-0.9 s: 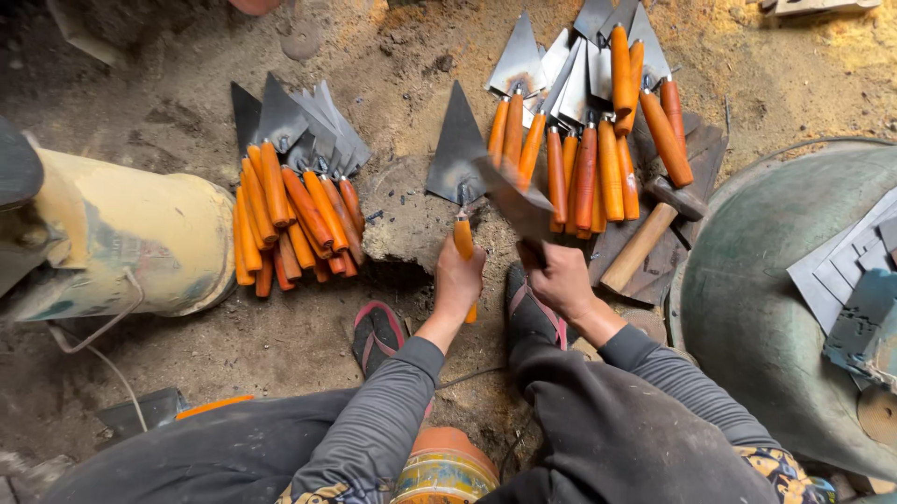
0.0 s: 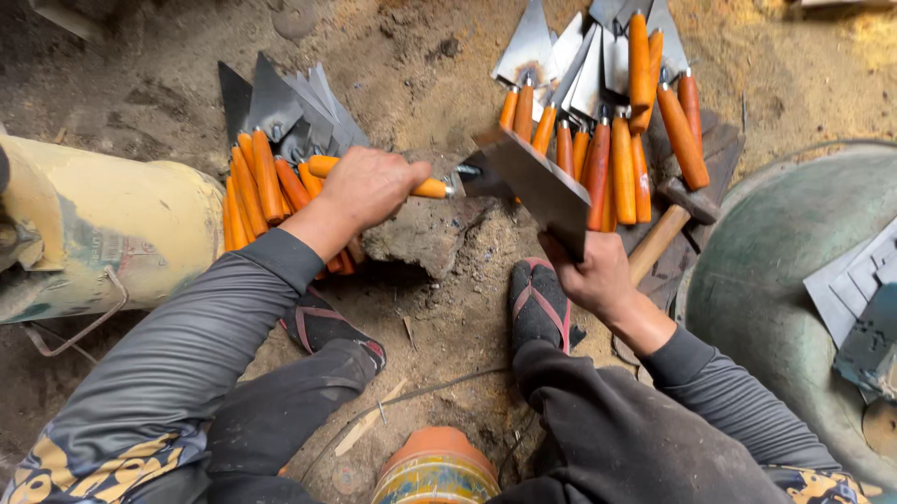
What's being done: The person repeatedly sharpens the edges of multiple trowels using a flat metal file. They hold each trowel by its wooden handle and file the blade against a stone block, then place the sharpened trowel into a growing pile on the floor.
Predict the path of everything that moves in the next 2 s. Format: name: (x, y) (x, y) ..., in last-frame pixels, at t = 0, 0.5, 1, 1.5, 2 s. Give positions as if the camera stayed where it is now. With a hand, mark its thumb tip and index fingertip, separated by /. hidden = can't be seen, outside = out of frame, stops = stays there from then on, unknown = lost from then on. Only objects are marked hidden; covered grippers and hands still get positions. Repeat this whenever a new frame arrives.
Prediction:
pointed trowel with orange wooden handle: (442, 188) (431, 114) (463, 173) (461, 181) (490, 199)
flat tapered metal plate: (541, 186) (637, 153) (702, 145) (722, 147) (801, 163)
left hand: (409, 180)/(410, 181) (451, 176)/(435, 179) (483, 208)/(471, 213) (475, 216)/(458, 218) (446, 222)/(429, 214)
right hand: (545, 239)/(547, 234) (607, 213)/(599, 232) (681, 188)/(665, 202) (715, 211)/(701, 230) (620, 434)/(660, 438)

